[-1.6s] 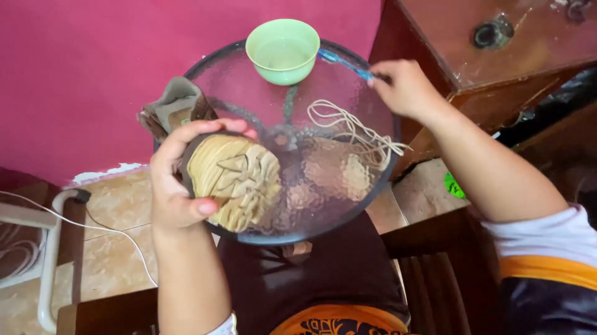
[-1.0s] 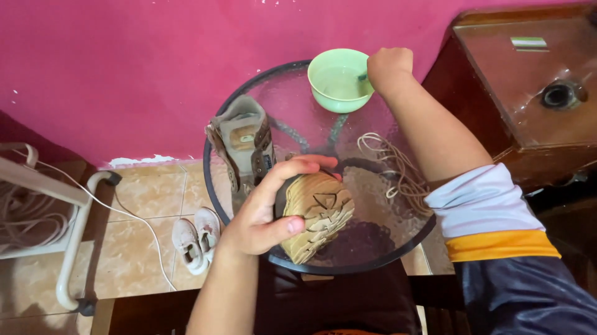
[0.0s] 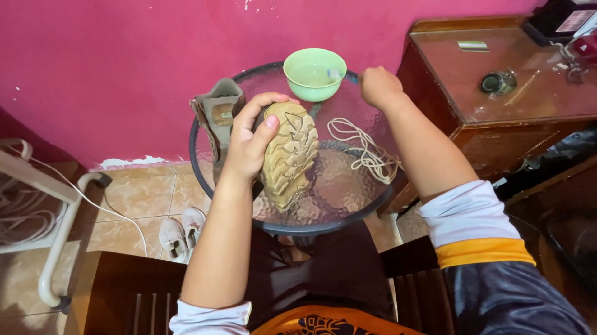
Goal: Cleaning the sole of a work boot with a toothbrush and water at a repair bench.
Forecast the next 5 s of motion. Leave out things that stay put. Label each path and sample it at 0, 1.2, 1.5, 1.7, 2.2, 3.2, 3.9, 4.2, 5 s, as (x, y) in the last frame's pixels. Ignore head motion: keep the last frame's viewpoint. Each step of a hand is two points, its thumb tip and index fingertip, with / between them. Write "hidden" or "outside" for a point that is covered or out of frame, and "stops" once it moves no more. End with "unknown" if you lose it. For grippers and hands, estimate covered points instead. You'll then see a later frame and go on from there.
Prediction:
blue toothbrush: (351, 77) (302, 149) (302, 149) (299, 158) (316, 134) (309, 158) (306, 157) (313, 156) (298, 183)
left hand: (276, 115)/(286, 97) (274, 94)/(296, 84) (276, 113)/(277, 88) (276, 111)/(281, 89) (270, 106)/(274, 88) (270, 114)/(279, 86) (270, 114)/(277, 85) (272, 116)/(281, 88) (268, 109)/(277, 88)
right hand: (367, 88)/(361, 90) (324, 154)/(318, 142) (321, 157)/(317, 147) (318, 166)/(312, 155) (337, 146)/(332, 146) (333, 160)/(324, 150) (322, 161)/(317, 150) (334, 158)/(325, 147) (329, 171)/(323, 170)

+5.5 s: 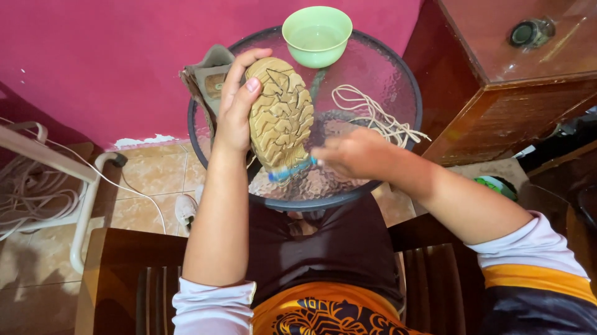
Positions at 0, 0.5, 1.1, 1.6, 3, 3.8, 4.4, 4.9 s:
brown work boot with tan sole: (279, 117) (274, 119) (270, 119) (271, 119) (275, 125) (280, 123) (292, 125) (294, 129)
blue toothbrush: (300, 167) (306, 166) (312, 160) (312, 166) (317, 148) (319, 115) (309, 130) (312, 125)
left hand: (259, 81)/(268, 57) (251, 84)/(263, 57) (243, 82)/(258, 58) (245, 81)/(260, 55) (251, 90)/(277, 67) (257, 74)/(275, 58) (270, 74)/(290, 52) (238, 72)/(307, 57)
right hand: (322, 160)/(323, 160) (328, 152)/(325, 152) (328, 149)/(330, 144) (330, 156)/(329, 153) (337, 136)/(338, 131) (343, 117)/(344, 111) (343, 137)/(338, 123) (348, 133)/(345, 123)

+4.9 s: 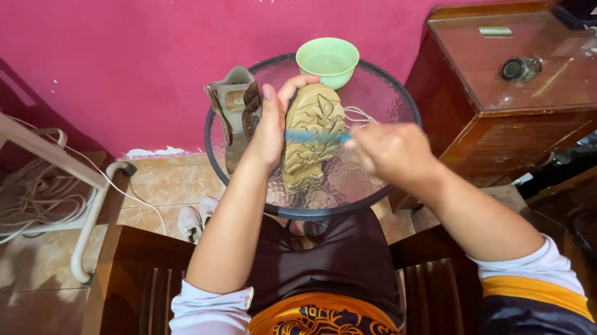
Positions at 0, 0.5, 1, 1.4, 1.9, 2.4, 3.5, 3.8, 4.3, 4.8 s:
brown work boot with tan sole: (310, 138) (315, 137) (312, 137) (311, 136) (310, 130) (303, 127) (300, 127) (299, 126) (297, 125) (294, 123)
blue toothbrush: (325, 138) (329, 129) (336, 122) (350, 112) (353, 144) (342, 154) (330, 158) (328, 174) (338, 185) (335, 172)
left hand: (266, 85)/(324, 77) (272, 86)/(322, 75) (276, 94)/(322, 81) (300, 89)/(314, 75) (303, 86)/(315, 76) (295, 79)/(306, 72) (291, 79)/(307, 73) (290, 79)/(307, 74) (286, 76)/(301, 70) (283, 73)/(296, 67)
right hand: (357, 146)/(354, 137) (358, 138)/(354, 128) (365, 131)/(362, 122) (380, 121)/(379, 110) (375, 139)/(380, 131) (363, 146)/(369, 143) (349, 157)/(355, 153) (346, 175)/(358, 177) (355, 179)/(357, 172) (353, 167)/(360, 165)

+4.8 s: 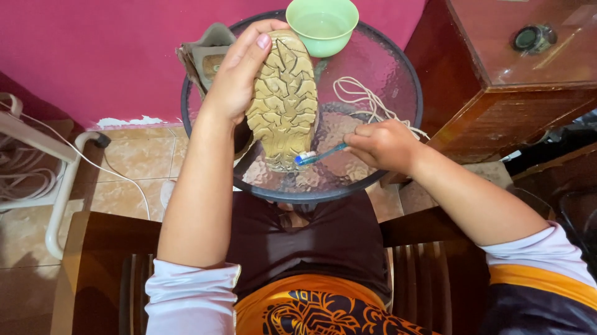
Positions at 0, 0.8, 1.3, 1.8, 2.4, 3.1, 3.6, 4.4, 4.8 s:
brown work boot with tan sole: (284, 100) (294, 108) (291, 111) (280, 113) (296, 115) (294, 118) (294, 120) (301, 128) (296, 121)
blue toothbrush: (327, 153) (324, 154) (321, 155) (314, 171) (319, 124) (317, 137) (309, 123) (322, 70) (323, 128)
left hand: (271, 37)/(287, 30) (276, 37)/(298, 39) (267, 42)/(287, 42) (231, 37)/(258, 40) (285, 44)/(300, 47) (282, 48)/(301, 45) (266, 48)/(294, 49) (265, 60)/(297, 62) (254, 46)/(292, 57)
right hand: (348, 148)/(356, 146) (344, 149)/(352, 144) (341, 155)/(357, 151) (334, 169)/(334, 155) (345, 113)/(356, 100) (347, 130)/(347, 117) (346, 117)/(346, 111) (348, 81)/(369, 96) (348, 122)/(367, 126)

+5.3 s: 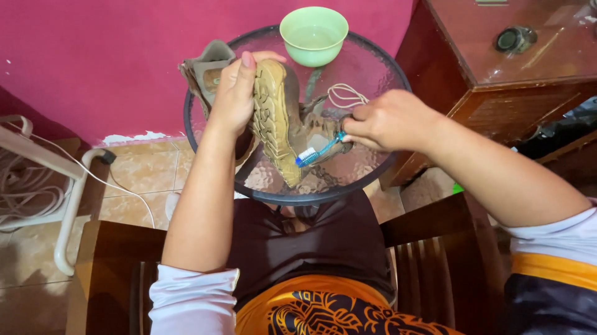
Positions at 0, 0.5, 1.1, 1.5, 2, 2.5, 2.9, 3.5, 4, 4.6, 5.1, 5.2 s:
brown work boot with tan sole: (287, 123) (290, 123) (285, 120) (297, 118) (289, 120) (284, 117) (282, 118) (287, 113) (302, 111) (302, 116) (303, 127) (299, 130)
blue toothbrush: (325, 149) (324, 162) (335, 168) (329, 164) (331, 165) (364, 109) (364, 114) (352, 122) (334, 161) (331, 150) (319, 165) (328, 157)
left hand: (249, 54)/(285, 65) (258, 53)/(293, 64) (240, 50)/(274, 59) (266, 48)/(294, 58) (245, 49)/(278, 58) (231, 46)/(264, 57) (233, 50)/(266, 57) (248, 44)/(251, 78) (288, 41)/(304, 49) (300, 62)/(300, 42) (329, 69)/(309, 54) (338, 66)/(319, 57)
right hand: (344, 137)/(364, 129) (341, 154)/(357, 142) (358, 163)/(361, 157) (347, 163)/(361, 159) (351, 166)/(353, 159) (382, 125)/(388, 136) (383, 125)/(392, 134) (368, 136)/(369, 151) (353, 160)/(356, 161) (355, 152)/(357, 148) (374, 165)/(339, 161) (376, 170)/(343, 159)

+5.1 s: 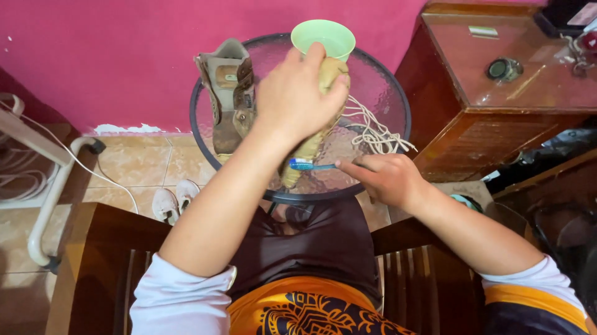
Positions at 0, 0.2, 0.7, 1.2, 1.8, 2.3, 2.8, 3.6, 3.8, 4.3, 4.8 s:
brown work boot with tan sole: (312, 126) (307, 129) (316, 122) (298, 116) (295, 118) (307, 120) (309, 120) (304, 116) (304, 113) (304, 120) (301, 119)
blue toothbrush: (321, 167) (329, 160) (337, 151) (333, 152) (336, 147) (343, 131) (353, 124) (317, 181) (325, 151) (321, 188) (342, 128)
left hand: (344, 74)/(325, 59) (352, 72)/(334, 62) (356, 71)/(356, 49) (329, 63)/(312, 42) (323, 63)/(310, 42) (339, 67)/(328, 47) (344, 67)/(331, 47) (330, 63)/(318, 46) (330, 63)/(318, 43) (328, 63)/(316, 44) (325, 63)/(315, 45)
right hand: (372, 171)/(341, 163) (373, 177)/(343, 163) (374, 170)/(351, 155) (367, 164)/(344, 157) (372, 161)/(346, 153) (379, 146)/(359, 137) (393, 145)/(369, 132) (349, 176)/(325, 174) (361, 164)/(338, 156) (356, 187)/(324, 184) (378, 149)/(355, 143)

